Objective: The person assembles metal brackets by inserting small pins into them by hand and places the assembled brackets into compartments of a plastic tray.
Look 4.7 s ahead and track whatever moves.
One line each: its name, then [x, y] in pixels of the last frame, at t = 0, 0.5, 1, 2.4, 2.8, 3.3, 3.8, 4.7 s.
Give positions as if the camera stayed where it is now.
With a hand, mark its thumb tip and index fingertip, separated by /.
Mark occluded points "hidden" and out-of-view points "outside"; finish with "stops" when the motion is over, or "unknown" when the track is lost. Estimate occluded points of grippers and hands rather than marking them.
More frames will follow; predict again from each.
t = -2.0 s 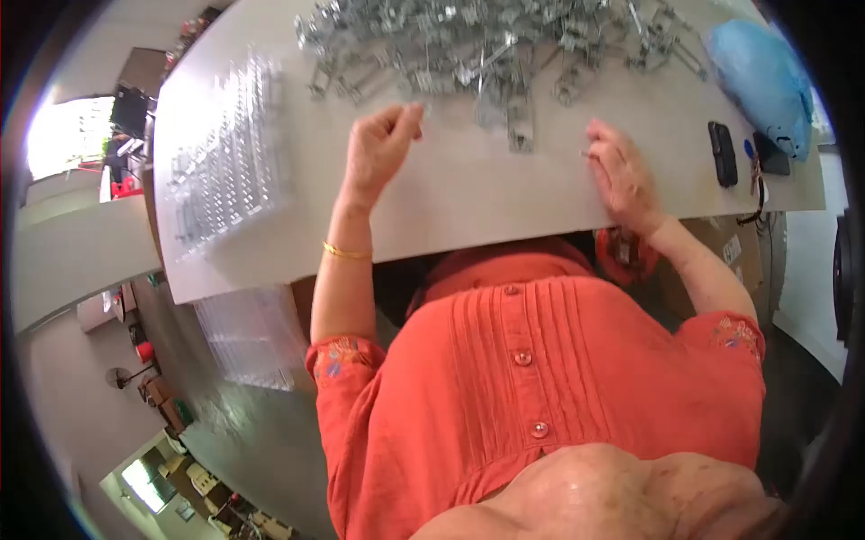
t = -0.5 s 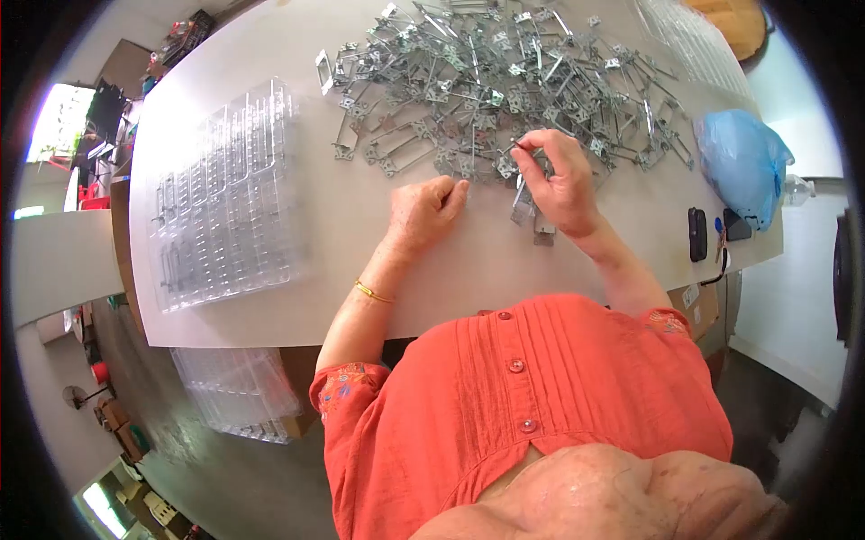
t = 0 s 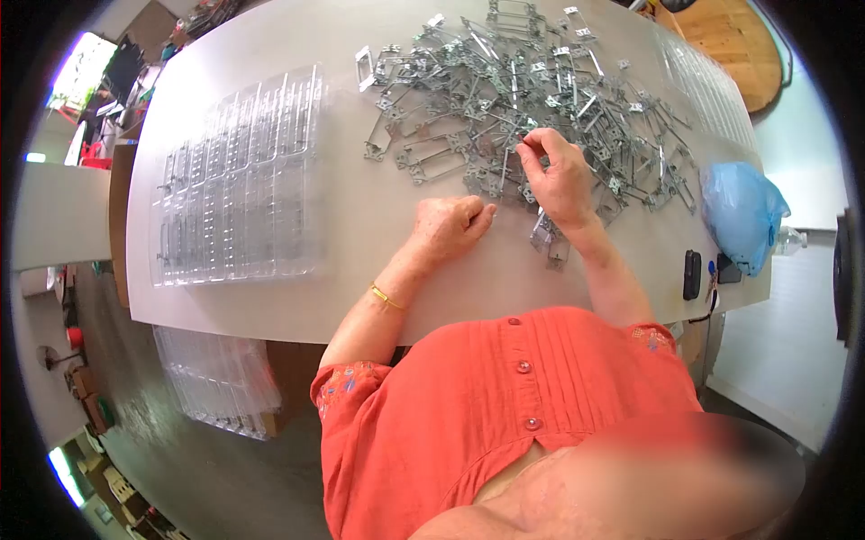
metal bracket: hidden hidden hidden hidden hidden [527, 85] [438, 188] [439, 189]
small metal pin tool: [522, 142] hidden hidden [498, 93] [485, 125] [466, 175] [443, 233] [456, 173]
left hand: [492, 211]/[467, 221] [487, 213]/[464, 224] [482, 211]/[462, 221] [484, 213]/[457, 222] [483, 210]/[457, 220] [451, 176]/[469, 190] [417, 166]/[456, 161] [425, 166]/[453, 168]
right hand: [523, 148]/[530, 144] [510, 145]/[518, 143] [516, 144]/[522, 143] [497, 93]/[503, 90] [501, 84]/[508, 82] [535, 90]/[537, 82] [457, 225]/[451, 223] [469, 177]/[464, 167]

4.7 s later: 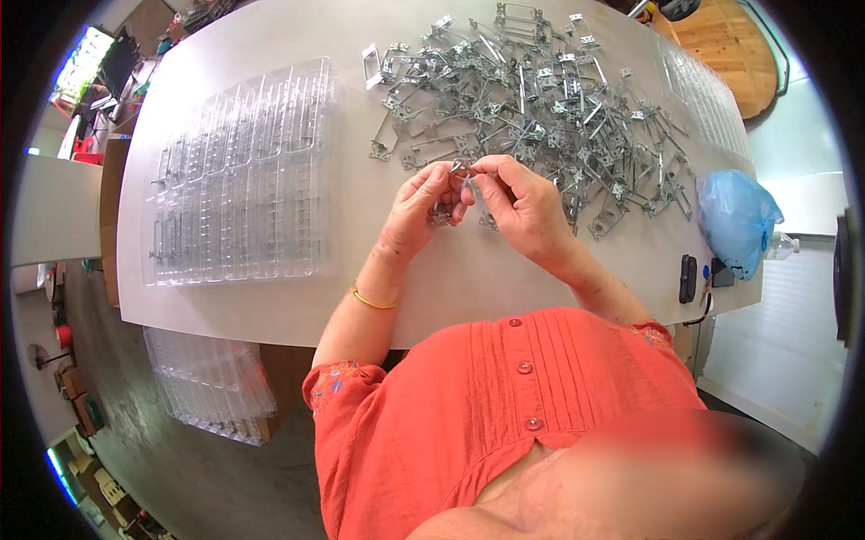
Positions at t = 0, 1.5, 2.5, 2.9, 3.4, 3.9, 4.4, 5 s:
metal bracket: [450, 192] [482, 200] [455, 193] [460, 190] [486, 210] [489, 226] [458, 198] [479, 208]
left hand: [437, 168]/[464, 171] [486, 212]/[487, 197] [446, 172]/[470, 175] [456, 184]/[468, 180] [481, 208]/[489, 202] [486, 229]/[494, 225] [446, 175]/[472, 181] [480, 220]/[487, 191]
right hand: [484, 180]/[480, 170] [498, 198]/[498, 196] [493, 185]/[488, 182] [497, 187]/[488, 178] [501, 189]/[498, 198] [506, 189]/[513, 199] [493, 201]/[488, 205] [496, 198]/[495, 203]

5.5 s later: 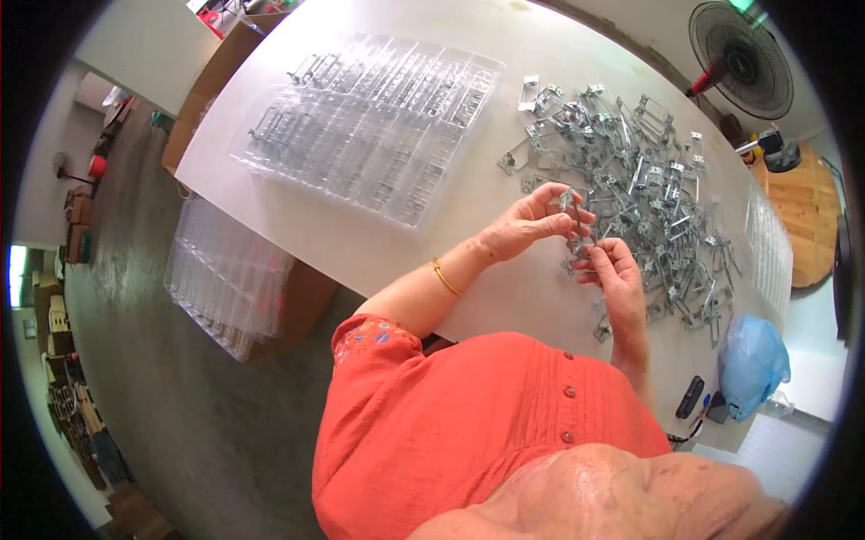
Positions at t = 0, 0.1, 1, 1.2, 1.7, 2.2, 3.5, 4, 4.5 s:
metal bracket: [573, 227] [576, 228] [584, 265] [588, 252] [580, 238] [581, 239] [575, 262] [563, 233] [578, 238]
left hand: [567, 220]/[579, 196] [568, 226]/[579, 200] [574, 249]/[570, 277] [572, 244]/[567, 266] [570, 229]/[578, 237] [572, 237]/[583, 227] [574, 274]/[584, 265] [565, 223]/[581, 231] [571, 239]/[583, 237]
right hand: [596, 248]/[590, 249] [604, 245]/[597, 245] [600, 268]/[604, 264] [611, 254]/[614, 251] [605, 254]/[609, 246] [610, 255]/[612, 245] [616, 251]/[613, 252] [602, 253]/[598, 250] [601, 253]/[597, 248]

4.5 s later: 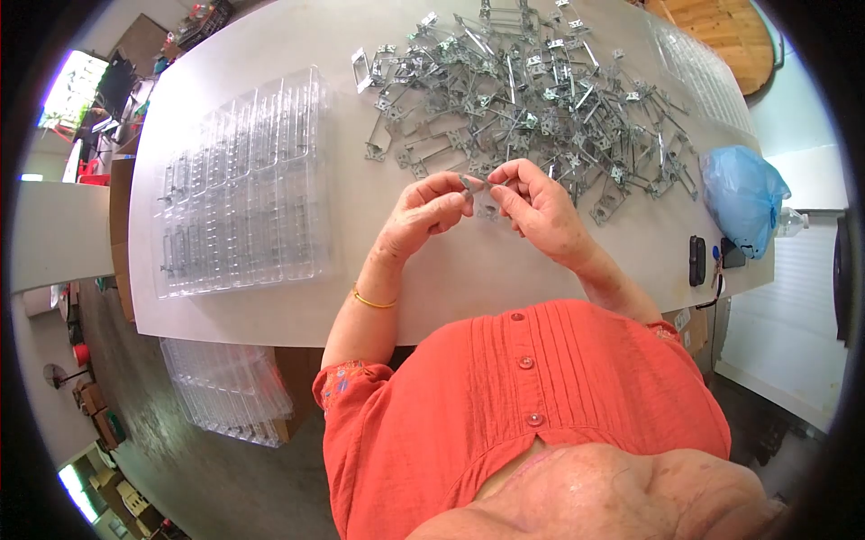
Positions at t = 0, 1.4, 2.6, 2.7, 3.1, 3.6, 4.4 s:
metal bracket: [466, 188] [452, 198] [484, 215] [491, 216] [513, 227] [514, 217] [322, 203]
small metal pin tool: [487, 185] [481, 188] hidden hidden hidden hidden [476, 277]
left hand: [457, 194]/[474, 182] [453, 189]/[469, 179] [483, 226]/[489, 198] [487, 226]/[492, 197] [493, 214]/[497, 198] [494, 230]/[493, 220] [321, 219]/[327, 209]
right hand: [498, 189]/[494, 185] [493, 200]/[488, 198] [510, 200]/[501, 197] [513, 202]/[503, 198] [528, 230]/[531, 222] [523, 252]/[525, 244] [488, 279]/[490, 275]

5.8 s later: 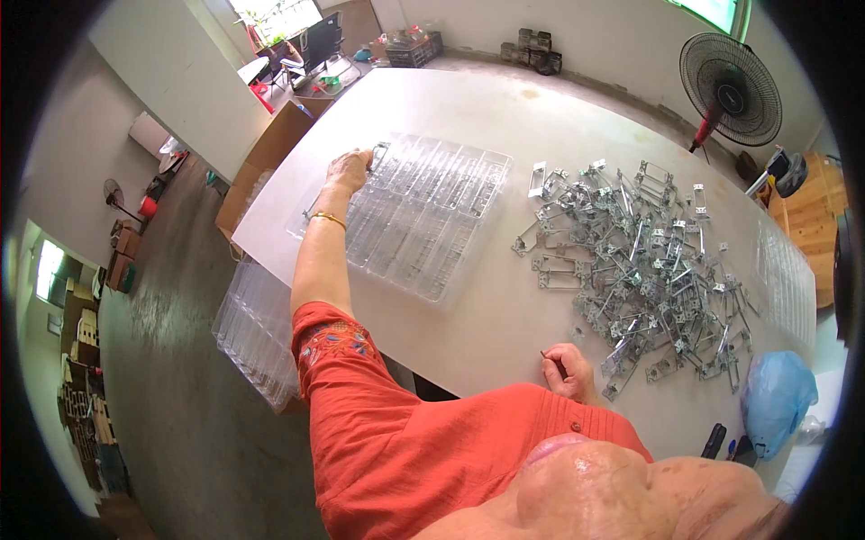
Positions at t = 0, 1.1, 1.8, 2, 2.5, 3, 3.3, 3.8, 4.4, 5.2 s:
small metal pin tool: [545, 356] [544, 354] [546, 368] hidden hidden hidden hidden hidden hidden [560, 366]
left hand: [359, 168]/[367, 164] [360, 168]/[365, 167] [577, 329]/[582, 322] [576, 332]/[579, 327] [567, 332]/[569, 325] [570, 356]/[568, 343] [569, 363]/[559, 351] [563, 366]/[558, 359] [568, 361]/[550, 355] [571, 310]/[552, 315]
right hand: [547, 362]/[550, 359] [547, 363]/[550, 360] [543, 376]/[549, 371] [550, 374]/[558, 368] [547, 380]/[551, 374] [555, 371]/[560, 364] [559, 368]/[565, 364] [562, 368]/[565, 360] [562, 366]/[566, 361] [560, 373]/[566, 367]

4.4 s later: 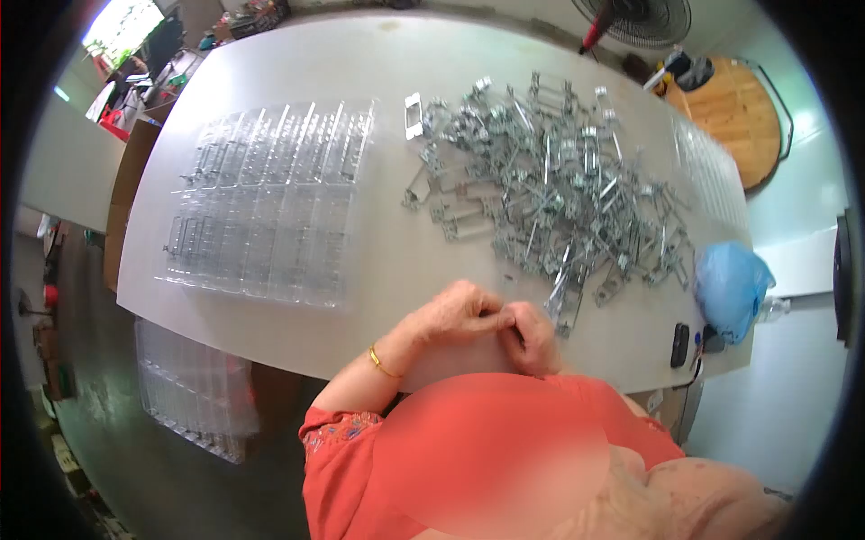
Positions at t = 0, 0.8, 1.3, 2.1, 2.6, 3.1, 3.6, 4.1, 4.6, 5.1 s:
metal bracket: [469, 225] [469, 225] [474, 226] [471, 226] [488, 228] [512, 286] [514, 288] [475, 268] stops
small metal pin tool: hidden [502, 326] [502, 326] [502, 326] [502, 324] [505, 311] [508, 296] [511, 279] [508, 258] hidden
left hand: [511, 321]/[486, 318] [496, 262]/[476, 274] [458, 205]/[457, 198] [450, 215]/[454, 208] [473, 227]/[482, 225] [496, 277]/[505, 275] [509, 298]/[510, 286] [477, 252]/[493, 261] [479, 254]/[493, 256] [491, 269]/[493, 264]
right hand: [503, 325]/[507, 318] [504, 333]/[510, 326] [506, 331]/[512, 327] [504, 332]/[510, 327] [504, 331]/[509, 325] [534, 307]/[539, 302] [517, 307]/[518, 300] [530, 286]/[534, 276] [516, 271]/[516, 268] [520, 278]/[520, 259]

